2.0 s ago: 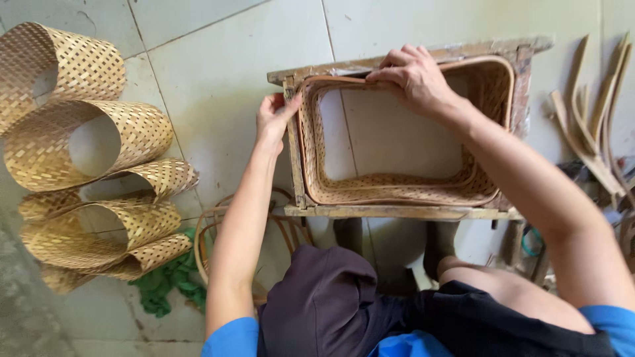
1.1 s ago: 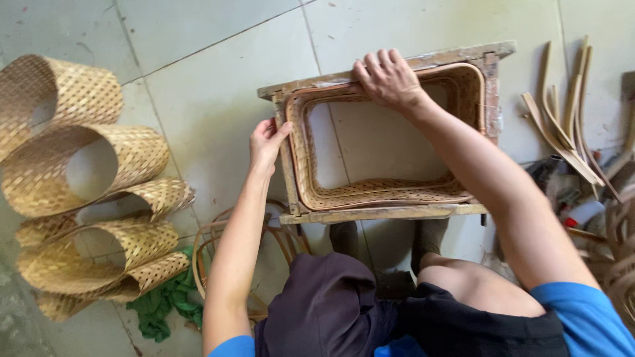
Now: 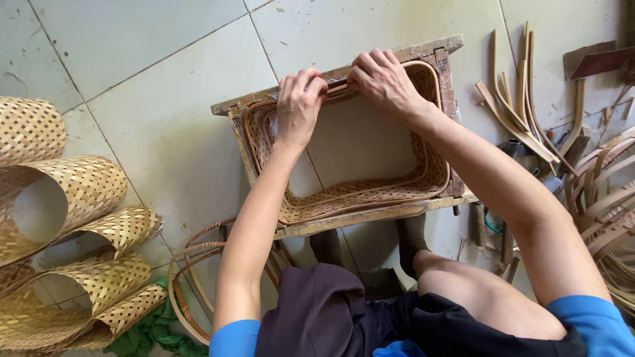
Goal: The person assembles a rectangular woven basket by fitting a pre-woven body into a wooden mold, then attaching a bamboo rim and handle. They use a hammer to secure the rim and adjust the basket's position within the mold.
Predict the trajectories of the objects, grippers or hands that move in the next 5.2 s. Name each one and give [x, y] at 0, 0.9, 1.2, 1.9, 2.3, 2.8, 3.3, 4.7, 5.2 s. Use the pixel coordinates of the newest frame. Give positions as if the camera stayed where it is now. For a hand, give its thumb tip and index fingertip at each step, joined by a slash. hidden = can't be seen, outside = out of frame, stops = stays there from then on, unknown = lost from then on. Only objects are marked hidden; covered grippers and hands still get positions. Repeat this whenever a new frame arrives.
wooden-handled awl: [574, 152] [574, 152] [574, 152] [574, 152] [574, 152] [574, 152] [574, 152] [584, 138] [465, 123]
left hand: [324, 93]/[321, 88] [349, 182]/[348, 172] [349, 213]/[349, 203] [343, 229]/[345, 211] [352, 241]/[356, 218] [362, 246]/[369, 222] [367, 228]/[362, 221] [362, 217]/[363, 209] [375, 214]/[373, 205]
right hand: [354, 82]/[356, 75] [365, 213]/[362, 201] [371, 218]/[360, 205] [369, 229]/[355, 209] [404, 227]/[397, 214] [509, 178]/[500, 172] [529, 186]/[522, 182] [570, 135]/[592, 131] [459, 133]/[472, 103]

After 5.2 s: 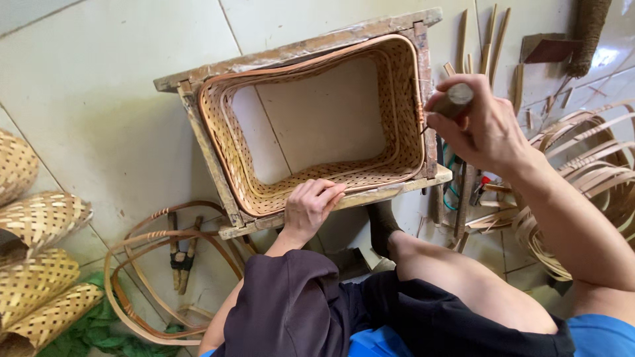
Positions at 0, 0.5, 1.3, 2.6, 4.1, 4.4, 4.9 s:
wooden-handled awl: [449, 105] [412, 51] [440, 77] [442, 89] [467, 117] [468, 114] [553, 178]
right hand: [432, 115]/[447, 85] [403, 60]/[422, 43] [425, 87]/[449, 68] [433, 83]/[449, 78] [465, 104]/[470, 101] [471, 98]/[470, 101] [562, 173]/[557, 160]

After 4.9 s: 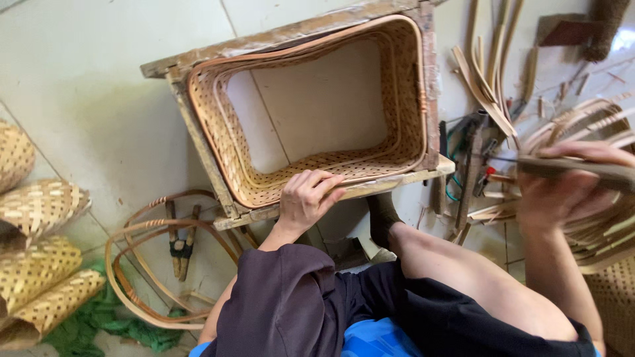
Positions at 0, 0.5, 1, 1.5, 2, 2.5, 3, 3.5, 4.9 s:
pale bamboo rim hoop: hidden hidden [587, 219] [597, 233] outside [351, 68] [341, 82] [331, 72] [315, 89]
wooden-handled awl: [566, 171] [462, 178] [405, 182] stops
left hand: [345, 192]/[339, 178] [316, 204]/[324, 185] [308, 186]/[310, 165] [309, 182]/[309, 161] [336, 171]/[337, 141] [240, 149]/[223, 128] [270, 177]/[268, 168] [281, 201]/[264, 177] [283, 205]/[262, 190]
right hand: [576, 164]/[571, 150] [460, 191]/[469, 184] [506, 227]/[515, 217] [520, 231]/[526, 224] [489, 178]/[490, 170] [348, 166]/[309, 154] [339, 177]/[303, 167] [320, 171]/[302, 166] [431, 51]/[429, 41]

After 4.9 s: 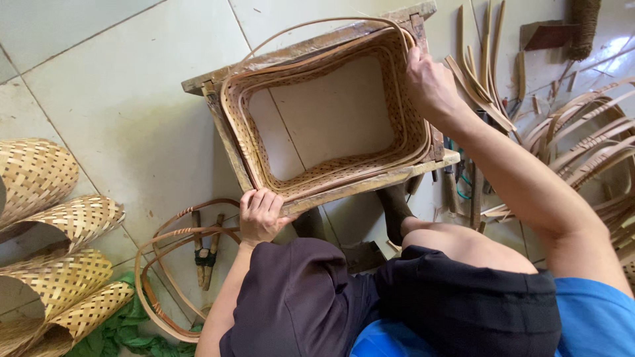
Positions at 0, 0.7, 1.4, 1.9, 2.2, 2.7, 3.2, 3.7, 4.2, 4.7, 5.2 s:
rectangular wooden mold frame: [325, 114] [323, 115] [328, 107] [322, 129] stops
rectangular woven basket body with rim: [325, 114] [323, 115] [328, 107] [322, 130] stops
pale bamboo rim hoop: [323, 104] [323, 105] [330, 90] [326, 111] [326, 117] [326, 126] [333, 131] [324, 130] stops
left hand: [299, 212]/[279, 199] [299, 209]/[279, 196] [309, 188]/[284, 177] [301, 205]/[291, 198] [298, 204]/[291, 200] [237, 128]/[224, 130] [239, 132]/[218, 138] [312, 96]/[321, 65] [321, 88]/[325, 76] [323, 82]/[325, 76] [325, 99]/[325, 98]
right hand: [424, 65]/[422, 58] [429, 165]/[413, 145] [421, 151]/[418, 133] [426, 158]/[415, 139] [294, 51]/[275, 34] [303, 81]/[301, 78] [310, 99]/[309, 94] [333, 102]/[317, 91] [409, 93]/[424, 79] [415, 86]/[423, 66] [413, 63]/[415, 64]

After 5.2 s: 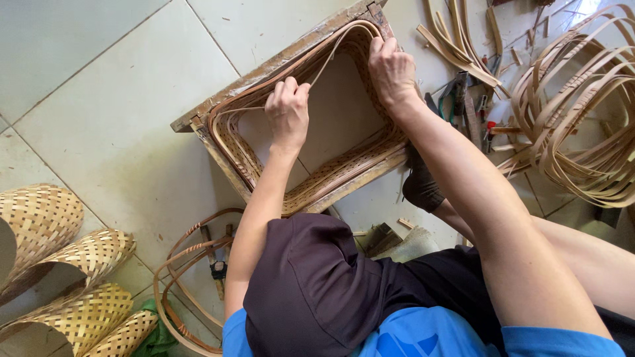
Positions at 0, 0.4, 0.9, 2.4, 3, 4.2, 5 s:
pale bamboo rim hoop: [310, 119] [309, 115] [315, 113] [317, 112] [319, 93] [299, 107] [299, 107]
wooden clamp with black rubber band: [218, 269] [218, 269] [218, 269] [218, 269] [218, 269] [247, 185] [218, 163]
left hand: [304, 89]/[304, 88] [301, 77]/[296, 76] [302, 73]/[293, 74] [276, 216]/[280, 209] [282, 194]/[282, 196] [263, 223]/[278, 223] [263, 188]/[239, 183]
right hand: [382, 35]/[384, 36] [390, 68]/[402, 62] [438, 122]/[410, 117] [343, 176]/[336, 170] [337, 161]/[334, 158] [239, 88]/[193, 95] [179, 128]/[184, 151]

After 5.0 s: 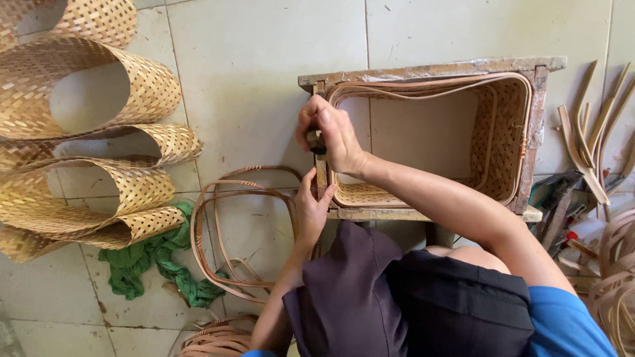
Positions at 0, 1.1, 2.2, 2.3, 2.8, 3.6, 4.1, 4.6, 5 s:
rectangular wooden mold frame: [427, 141] [427, 141] [427, 141] [427, 141] [401, 99] [387, 139] [385, 120] stops
rectangular woven basket body with rim: [427, 141] [427, 141] [427, 141] [427, 141] [402, 99] [387, 139] [385, 120] stops
pale bamboo rim hoop: [429, 143] [416, 150] [410, 150] [410, 150] [382, 100] [377, 136] [384, 120] stops
wooden clamp with black rubber band: [317, 144] [364, 57] stops
wooden-handled hammer: [557, 216] [557, 216] [557, 216] [557, 216] [557, 216] [557, 216] [578, 223] [601, 245] [537, 253]
left hand: [334, 182]/[315, 166] [430, 113]/[397, 82] [401, 211]/[401, 162] [385, 242]/[397, 195] [341, 177]/[364, 150] [410, 217]/[404, 196] [422, 200]/[424, 185] [428, 201]/[430, 186] [427, 201]/[429, 187]
right hand: [324, 110]/[306, 125] [381, 216]/[389, 209] [501, 183]/[489, 177] [528, 206]/[529, 186] [437, 217]/[439, 197] [525, 202]/[548, 195] [556, 211]/[577, 206] [562, 233]/[563, 230] [481, 229]/[488, 206]

